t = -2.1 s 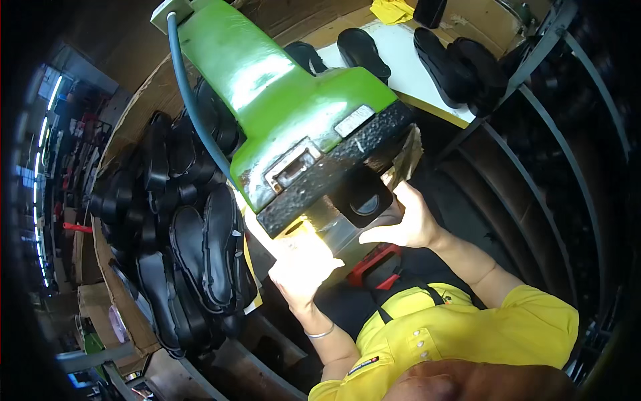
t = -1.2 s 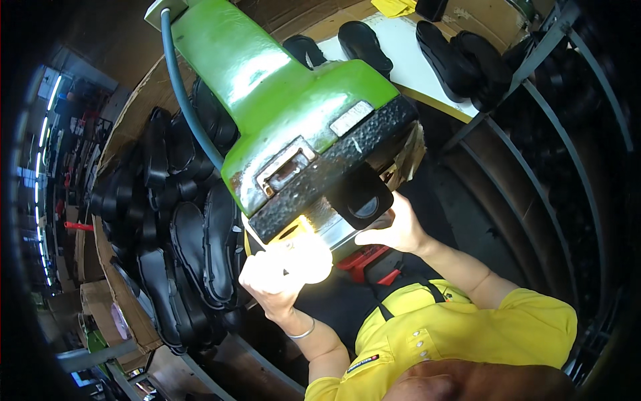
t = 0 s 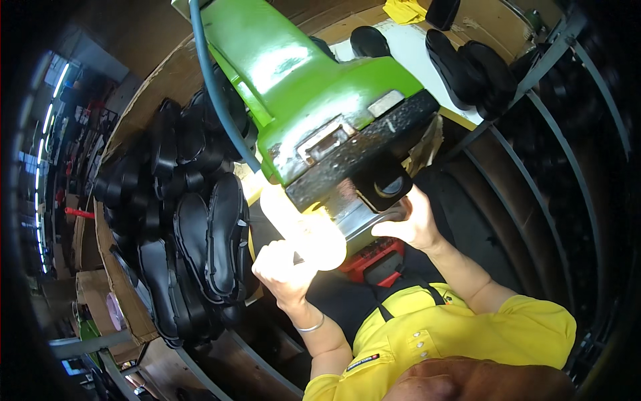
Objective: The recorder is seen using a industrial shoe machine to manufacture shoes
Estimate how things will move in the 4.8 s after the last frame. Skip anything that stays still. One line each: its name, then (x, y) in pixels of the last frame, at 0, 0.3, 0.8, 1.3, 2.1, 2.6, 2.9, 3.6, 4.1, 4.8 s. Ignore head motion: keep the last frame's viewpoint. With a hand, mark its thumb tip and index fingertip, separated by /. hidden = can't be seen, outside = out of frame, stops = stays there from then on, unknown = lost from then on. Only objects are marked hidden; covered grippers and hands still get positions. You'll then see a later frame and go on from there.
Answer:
black rubber shoe sole: (349, 226) (356, 234) (386, 233) (421, 64) (412, 57) stops
black rubber shoe sole: (322, 47) (322, 47) (322, 47) (322, 47) (434, 141) (378, 214) (382, 224) (394, 192) (395, 191) (370, 220)
left hand: (313, 246)/(297, 251) (334, 259)/(308, 265) (366, 260)/(350, 251) (381, 156)/(372, 148) (342, 233)/(338, 230) (389, 215)/(363, 210) (382, 216)/(356, 222) (366, 229)/(341, 219) (381, 222)/(355, 207) (317, 250)/(298, 230)
right hand: (373, 232)/(381, 193) (359, 246)/(371, 194) (392, 251)/(393, 213) (432, 101)/(426, 90) (427, 217)/(426, 201) (396, 239)/(384, 216) (404, 242)/(397, 222) (438, 140)/(436, 115) (451, 127)/(450, 99) (420, 176)/(426, 153)

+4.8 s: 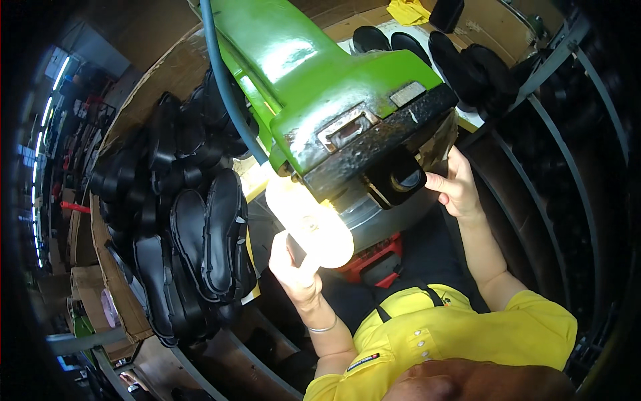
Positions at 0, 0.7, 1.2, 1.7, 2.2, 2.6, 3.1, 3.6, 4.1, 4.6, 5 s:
black rubber shoe sole: (373, 219) (346, 240) (388, 201) (358, 228) (382, 209) (374, 221) (378, 215) (364, 232) (358, 229) (384, 230) (404, 196)
left hand: (316, 250)/(298, 229) (294, 286)/(273, 268) (363, 230)/(340, 221) (312, 256)/(293, 244) (372, 230)/(341, 214) (345, 229)/(325, 228) (353, 217)/(340, 210) (334, 243)/(321, 246) (367, 232)/(347, 231) (374, 226)/(363, 224) (361, 222)/(342, 215)
right hand: (422, 176)/(428, 153) (388, 203)/(391, 178) (434, 153)/(435, 131) (406, 184)/(408, 159) (419, 174)/(421, 151) (394, 190)/(397, 172) (402, 180)/(401, 162) (372, 219)/(375, 196) (366, 222)/(367, 195) (410, 253)/(397, 235) (441, 186)/(438, 162)

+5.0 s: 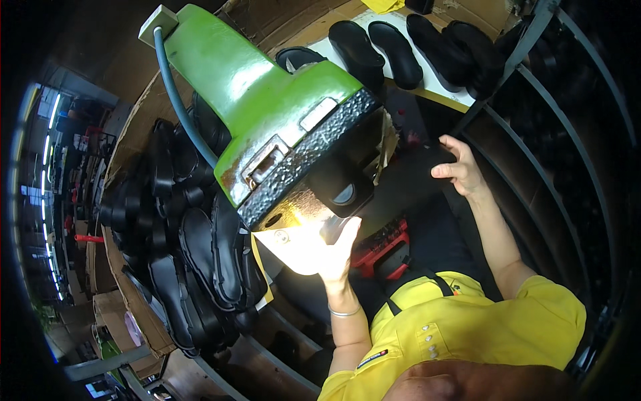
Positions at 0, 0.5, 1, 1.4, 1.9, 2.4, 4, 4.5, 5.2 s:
black rubber shoe sole: (396, 190) (395, 195) (364, 217) (384, 194) (359, 227) (359, 230) (356, 226) (359, 221) (361, 221)
left hand: (358, 220)/(338, 216) (346, 229)/(325, 233) (337, 255)/(314, 251) (369, 212)/(337, 219) (332, 242)/(313, 241) (352, 249)/(322, 248) (353, 240)/(340, 237) (359, 241)/(330, 240) (359, 239)/(337, 239)
right hand: (436, 174)/(430, 149) (429, 175)/(428, 140) (384, 207)/(382, 161) (411, 179)/(408, 130) (381, 221)/(387, 168) (375, 228)/(383, 171) (374, 228)/(380, 162) (371, 233)/(380, 164) (376, 233)/(384, 167)

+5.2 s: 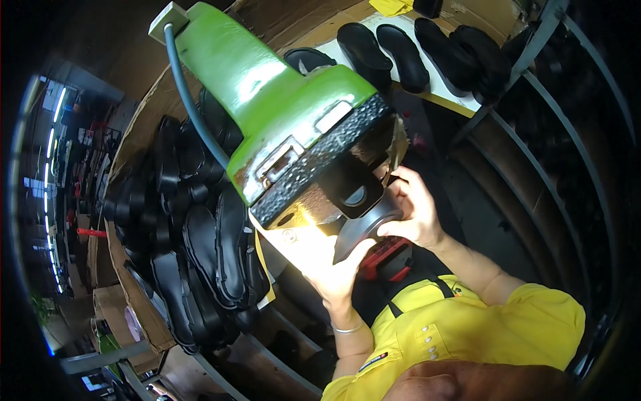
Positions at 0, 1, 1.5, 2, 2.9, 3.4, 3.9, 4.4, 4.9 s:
black rubber shoe sole: (366, 223) (369, 218) (371, 214) (357, 230) (432, 197) (404, 28) (347, 34) (348, 24) (364, 49)
left hand: (363, 241)/(340, 240) (355, 220)/(332, 210) (372, 237)/(344, 230) (358, 244)/(332, 242) (385, 245)/(364, 231) (403, 233)/(397, 228) (385, 238)/(381, 234) (364, 255)/(363, 254) (358, 224)/(356, 223)
right hand: (380, 234)/(389, 169) (385, 221)/(389, 166) (383, 229)/(389, 170) (367, 242)/(372, 191) (434, 217)/(442, 185) (415, 46)/(437, 22) (363, 60)/(346, 36) (339, 58)/(329, 50) (369, 105)/(351, 86)

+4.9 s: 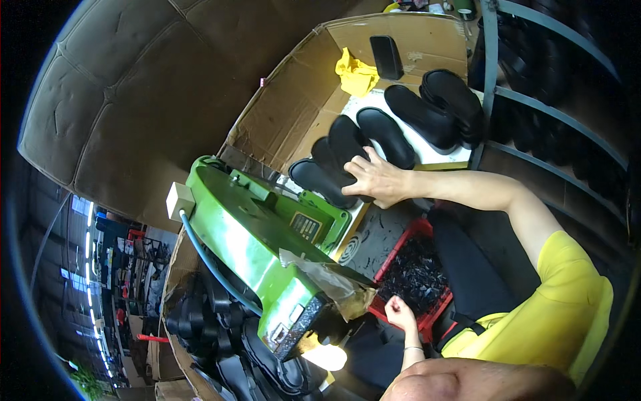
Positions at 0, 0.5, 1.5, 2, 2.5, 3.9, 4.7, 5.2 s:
black rubber shoe sole: (348, 148) (328, 162) stops
black rubber shoe sole: (319, 182) (315, 184) (438, 323) (411, 297) (417, 274) (395, 304) (410, 288) (402, 291)
left hand: (398, 297)/(396, 297) (403, 294)/(402, 293) (453, 314)/(425, 305) (410, 294)/(394, 296) (406, 302)/(380, 301) (369, 348)/(352, 332) (374, 326)/(371, 326) (396, 329)/(361, 319)
right hand: (370, 199)/(348, 190) (344, 215)/(336, 205) (460, 321)/(447, 315) (437, 322)/(423, 312) (453, 230)/(454, 214) (423, 263)/(419, 242) (426, 257)/(420, 234) (424, 243)/(419, 222)

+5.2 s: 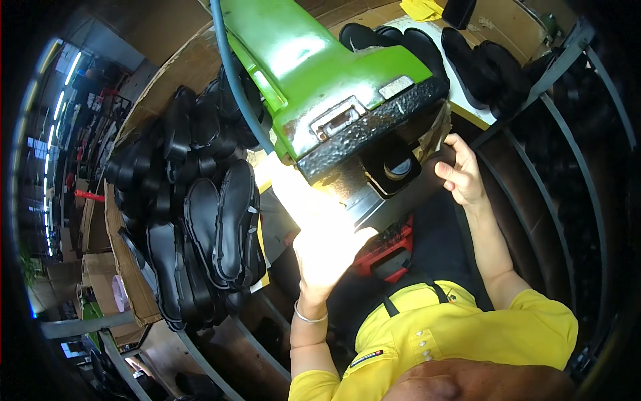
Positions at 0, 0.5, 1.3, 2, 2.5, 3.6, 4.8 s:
black rubber shoe sole: (399, 200) (365, 222) (377, 221) (369, 217) (370, 221) (418, 185) (395, 201)
left hand: (375, 241)/(348, 212) (341, 255)/(316, 237) (345, 219)/(335, 228) (356, 223)/(341, 230) (351, 222)/(337, 230) (372, 213)/(352, 204) (364, 221)/(339, 212)
right hand: (435, 165)/(437, 143) (406, 189)/(407, 170) (392, 203)/(394, 182) (383, 212)/(386, 189) (370, 219)/(373, 196) (460, 163)/(456, 135) (420, 186)/(419, 146)

